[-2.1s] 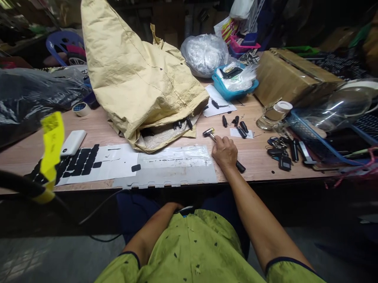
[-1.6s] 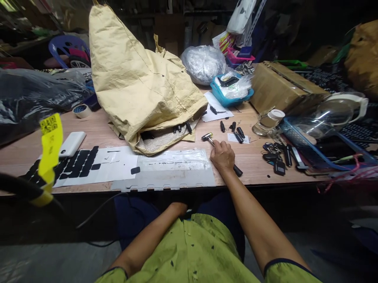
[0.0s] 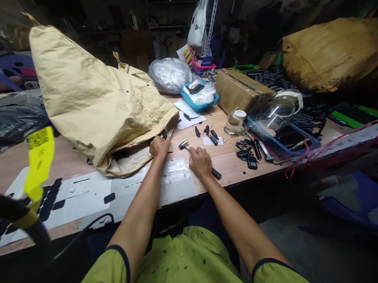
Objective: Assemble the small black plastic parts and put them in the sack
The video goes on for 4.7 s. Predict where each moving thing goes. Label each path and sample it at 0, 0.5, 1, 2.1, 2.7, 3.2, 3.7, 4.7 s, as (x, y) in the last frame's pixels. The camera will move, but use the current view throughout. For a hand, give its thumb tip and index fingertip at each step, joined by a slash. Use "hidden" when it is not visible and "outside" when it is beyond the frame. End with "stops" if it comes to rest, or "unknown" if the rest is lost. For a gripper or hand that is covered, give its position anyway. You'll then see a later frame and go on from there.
small metal hammer with black grip: (199, 160) (200, 159) (201, 160) (197, 157) (199, 156) (206, 159) (188, 180) (202, 155)
small black plastic part: (164, 135) (183, 137) (189, 138) (165, 169) (164, 170) (170, 168) stops
left hand: (168, 138)/(166, 142) (173, 142)/(172, 142) (188, 139)/(185, 140) (165, 170)/(166, 167) (165, 170)/(166, 167) (170, 172)/(171, 167) stops
right hand: (193, 155)/(190, 150) (193, 155)/(190, 150) (191, 156)/(189, 149) (191, 154)/(188, 149) (193, 153)/(191, 147) (203, 158)/(203, 158) (187, 181)/(180, 173) (200, 155)/(197, 150)

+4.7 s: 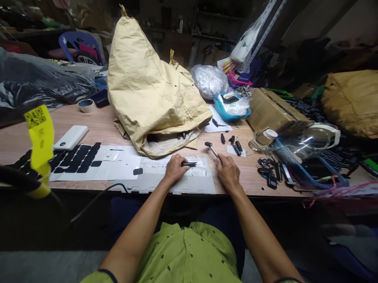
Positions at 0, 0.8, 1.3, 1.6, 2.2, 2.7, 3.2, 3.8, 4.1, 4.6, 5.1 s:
small metal hammer with black grip: (220, 160) (221, 156) (221, 156) (221, 156) (223, 158) (222, 158) (222, 157) (222, 157) (222, 157) (213, 172) (204, 178)
small black plastic part: hidden hidden hidden hidden hidden (183, 133) (189, 163) stops
left hand: (187, 167)/(188, 164) (185, 202)/(185, 202) unknown
right hand: (218, 160)/(216, 155) (217, 152)/(217, 152) (216, 152)/(217, 152) (217, 153)/(217, 152) (218, 154)/(219, 153) (218, 154)/(218, 154) (218, 154)/(218, 154) (218, 153)/(218, 153) (218, 153)/(218, 153) (211, 168)/(206, 166) (202, 178)/(196, 168)

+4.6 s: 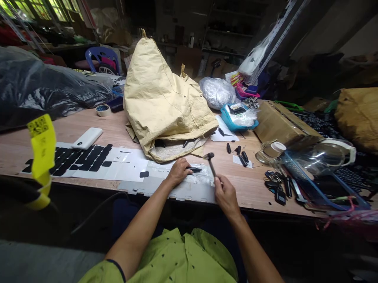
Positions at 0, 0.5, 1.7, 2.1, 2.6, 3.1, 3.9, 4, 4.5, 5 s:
small metal hammer with black grip: (217, 181) (208, 186) (226, 173) stops
small black plastic part: (194, 170) (193, 170) (187, 160) (183, 156) (182, 157) (182, 157) (178, 160) (178, 159) (178, 168) (182, 167)
left hand: (191, 171)/(192, 170) (192, 171)/(192, 172) (185, 160)/(187, 162) (183, 155)/(186, 156) (181, 155)/(185, 158) (183, 158)/(185, 156) (183, 158)/(180, 159) (182, 157)/(180, 158) (181, 159)/(175, 163) (187, 156)/(182, 164)
right hand: (216, 177)/(211, 174) (206, 187)/(201, 175) (223, 169)/(222, 165) stops

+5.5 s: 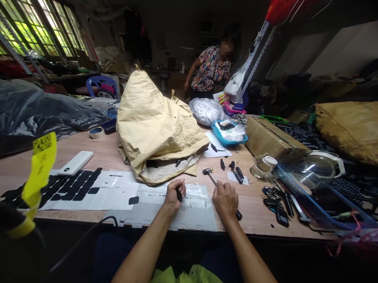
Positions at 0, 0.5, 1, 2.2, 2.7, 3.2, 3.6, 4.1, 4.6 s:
left hand: (185, 178)/(177, 190) (185, 183)/(175, 194) (182, 175)/(178, 185) (184, 178)/(178, 190) (187, 177)/(178, 189) (182, 169)/(181, 183) (178, 176)/(174, 188) (178, 178)/(175, 187) (183, 174)/(179, 185)

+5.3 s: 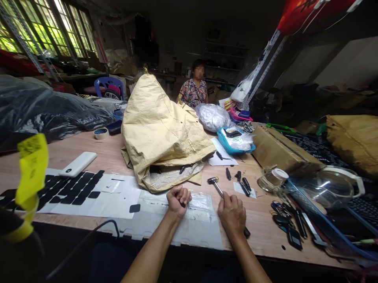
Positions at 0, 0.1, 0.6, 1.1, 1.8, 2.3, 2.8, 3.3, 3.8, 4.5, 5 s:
small black plastic part: (181, 201) (181, 201) (180, 201) (181, 200) (180, 201) (180, 194) (181, 195) (177, 197) (185, 187) (189, 189) (190, 187)
left hand: (182, 187)/(175, 199) (181, 187)/(175, 199) (180, 188)/(175, 198) (179, 188)/(175, 197) (180, 189)/(175, 199) (178, 180)/(175, 193) (178, 176)/(176, 192) (179, 186)/(172, 198) (187, 183)/(185, 181) (193, 184)/(191, 180) (196, 190)/(194, 185)

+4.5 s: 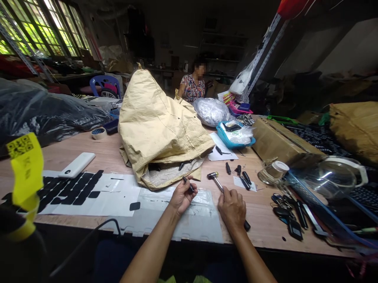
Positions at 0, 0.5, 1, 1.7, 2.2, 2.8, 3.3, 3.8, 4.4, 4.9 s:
left hand: (192, 180)/(191, 176) (195, 186)/(194, 181) (196, 184)/(193, 181) (196, 184)/(193, 183) (197, 185)/(194, 184) (195, 183)/(193, 182) (195, 184)/(194, 185) (195, 185)/(194, 187) (195, 186)/(195, 188) (195, 182)/(195, 184)

